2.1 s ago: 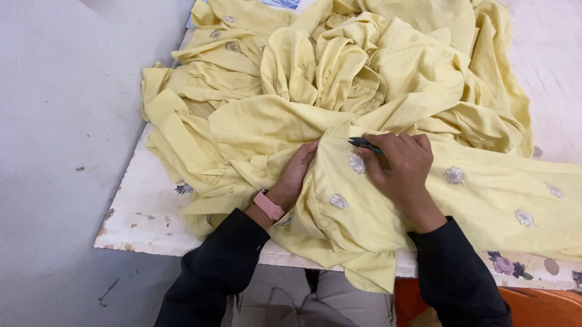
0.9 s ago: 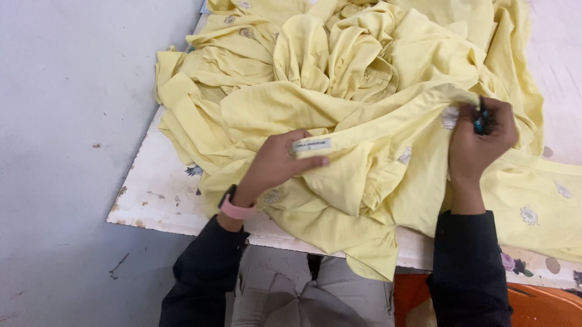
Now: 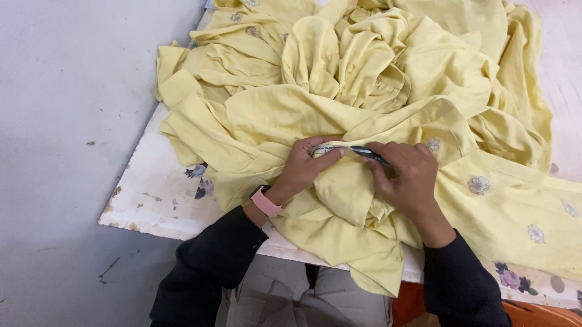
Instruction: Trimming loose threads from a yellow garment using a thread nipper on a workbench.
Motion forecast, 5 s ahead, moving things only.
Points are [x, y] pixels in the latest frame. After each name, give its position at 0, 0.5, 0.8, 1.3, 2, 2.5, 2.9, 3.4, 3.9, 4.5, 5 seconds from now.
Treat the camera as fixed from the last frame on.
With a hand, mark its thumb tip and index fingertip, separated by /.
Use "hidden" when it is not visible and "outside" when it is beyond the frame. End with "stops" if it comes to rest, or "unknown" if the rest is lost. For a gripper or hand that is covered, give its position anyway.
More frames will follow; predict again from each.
yellow embroidered shirt: [373, 195] [370, 194] [370, 197] [377, 196] [368, 198] [369, 200] [372, 201] [370, 193] [357, 198] [361, 202] [377, 189]
black and teal thread nipper: [369, 153] [364, 155] [362, 156] [398, 154] [372, 152] [362, 158] [406, 143] [406, 165] [370, 185] [376, 185] [385, 213]
left hand: [347, 152]/[347, 143] [349, 156]/[350, 147] [347, 160]/[348, 150] [338, 165]/[340, 148] [344, 155]/[329, 150] [344, 163]/[334, 158] [347, 162]/[342, 168] [339, 169]/[339, 172] [341, 171]/[339, 175] [339, 175]/[340, 178] [348, 191]/[351, 186]
right hand: [366, 158]/[367, 146] [361, 162]/[364, 149] [361, 158]/[365, 150] [381, 149]/[386, 144] [364, 155]/[371, 141] [359, 160]/[359, 150] [371, 154]/[404, 117] [389, 170]/[404, 153] [364, 184]/[370, 176] [369, 183]/[375, 178] [390, 191]/[384, 194]

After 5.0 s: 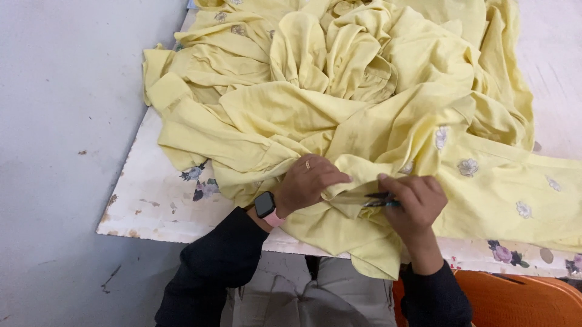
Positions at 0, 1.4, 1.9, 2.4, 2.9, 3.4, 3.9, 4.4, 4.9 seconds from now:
yellow embroidered shirt: [373, 177] [403, 188] [405, 173] [378, 169] [380, 193] [381, 182] [374, 190] [354, 191] [347, 191]
black and teal thread nipper: [382, 200] [471, 234] outside [521, 101] [419, 88] [416, 119] [380, 134] [384, 132] [367, 165]
left hand: [345, 181]/[348, 176] [347, 180]/[347, 174] [339, 178]/[342, 158] [243, 100]/[236, 91] [379, 121]/[356, 145] [376, 124]/[362, 130] [371, 124]/[351, 129] [355, 128]/[344, 132] [336, 154]/[336, 164]
right hand: [386, 178]/[380, 181] [440, 226]/[460, 212] outside [523, 89]/[529, 87] [407, 96]/[422, 76] [393, 130]/[414, 107] [372, 134]/[388, 131] [371, 134]/[389, 129] [365, 167]/[363, 153]

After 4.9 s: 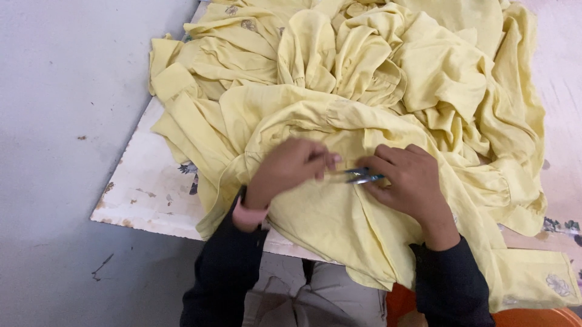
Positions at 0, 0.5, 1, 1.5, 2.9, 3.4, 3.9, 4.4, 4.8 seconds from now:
yellow embroidered shirt: [341, 200] [368, 184] [376, 203] stops
black and teal thread nipper: [364, 175] [381, 260] [389, 260] [386, 271] [405, 255] [405, 273] [388, 252] [385, 252] [382, 251]
left hand: [332, 161]/[332, 172] [361, 222]/[363, 228] [359, 251]/[367, 256] [358, 267]/[363, 269] [356, 242]/[365, 240] [364, 250]/[371, 242] [361, 245]/[372, 243] [357, 244]/[369, 242] [358, 246]/[368, 249]
right hand: [362, 177]/[361, 163] [380, 227]/[378, 232] [382, 259]/[386, 246] [380, 259]/[382, 251] [389, 250]/[405, 239] [379, 250]/[380, 252] [384, 251]/[393, 240] [383, 249]/[388, 241] [385, 248]/[385, 243]

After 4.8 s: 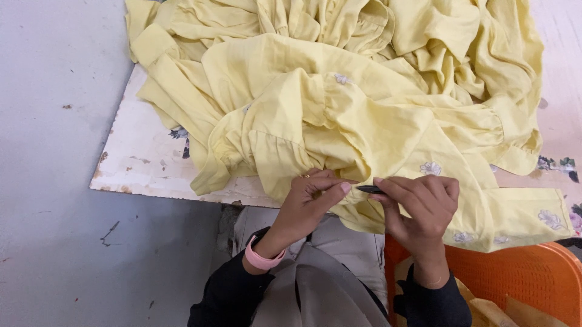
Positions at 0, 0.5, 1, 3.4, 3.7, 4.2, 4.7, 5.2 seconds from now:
yellow embroidered shirt: [364, 145] [360, 152] [366, 153] [361, 102] [360, 120] [373, 132] [383, 163] [369, 157]
black and teal thread nipper: [372, 189] [380, 216] [377, 216] outside [495, 109] [577, 177] [494, 173] [480, 157]
left hand: [347, 184]/[358, 188] [341, 189]/[328, 182] [358, 198]/[331, 186] outside [274, 144]/[272, 125] [250, 161]/[249, 163] [285, 135]/[289, 106] [217, 57]/[257, 61]
right hand: [375, 185]/[375, 181] [352, 207]/[361, 204] [360, 198]/[365, 194] outside [477, 104]/[528, 71] [534, 159]/[542, 154] [484, 158]/[492, 139] [487, 148]/[482, 132]

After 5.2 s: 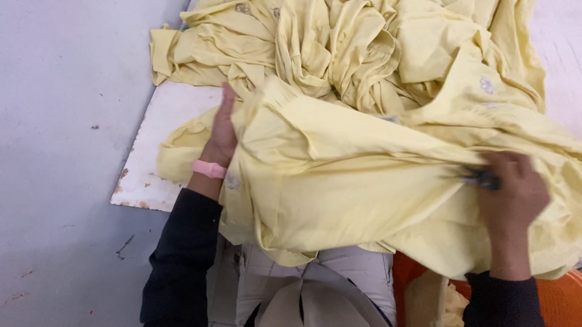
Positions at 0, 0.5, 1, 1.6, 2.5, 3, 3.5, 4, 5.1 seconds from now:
yellow embroidered shirt: [373, 177] [374, 185] [375, 197] [382, 174] [379, 171] [376, 171] [376, 174] [373, 174] [372, 176]
black and teal thread nipper: [481, 178] [483, 166] [348, 139] [386, 112] [370, 130] [382, 103] [371, 111] [369, 121] [371, 110]
left hand: [232, 84]/[268, 86] [271, 108]/[255, 100] [312, 163]/[308, 144] [352, 120]/[334, 114] [350, 120]/[329, 116] [347, 118]/[326, 114] [348, 120]/[327, 116] [347, 124]/[321, 104] [339, 123]/[317, 104]
right hand: [488, 169]/[482, 154] [465, 168]/[480, 145] [327, 142]/[322, 142] [361, 107]/[362, 104] [347, 115]/[353, 107] [362, 107]/[374, 91] [356, 111]/[362, 104] [349, 122]/[358, 110] [366, 112]/[369, 100]

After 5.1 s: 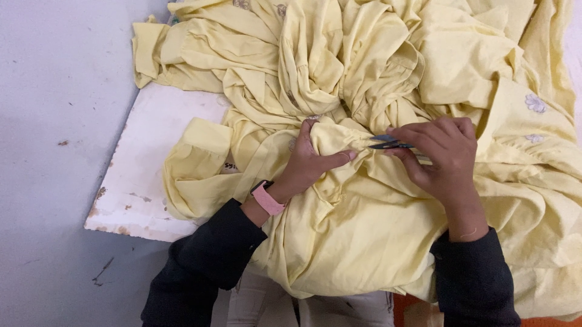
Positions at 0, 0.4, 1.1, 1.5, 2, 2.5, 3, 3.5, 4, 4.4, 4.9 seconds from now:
black and teal thread nipper: [391, 143] [380, 144] [386, 147] [385, 152] [384, 152] [385, 153] [380, 152] [389, 149] [381, 139] [375, 162] [362, 167]
left hand: [351, 154]/[325, 126] [354, 153]/[330, 125] [353, 152]/[330, 125] [352, 153]/[328, 126] [353, 153]/[327, 125] [353, 153]/[327, 126] [353, 153]/[325, 126] [341, 137]/[319, 107] [341, 186]/[328, 184] [337, 170]/[333, 169] [340, 162]/[339, 163]
right hand: [385, 144]/[390, 132] [389, 141]/[386, 134] [392, 140]/[391, 138] [394, 144]/[390, 142] [394, 145]/[388, 144] [395, 147]/[392, 148] [394, 142]/[391, 149] [360, 147]/[370, 141] [368, 137]/[384, 126] [358, 167]/[366, 154] [343, 173]/[357, 169]

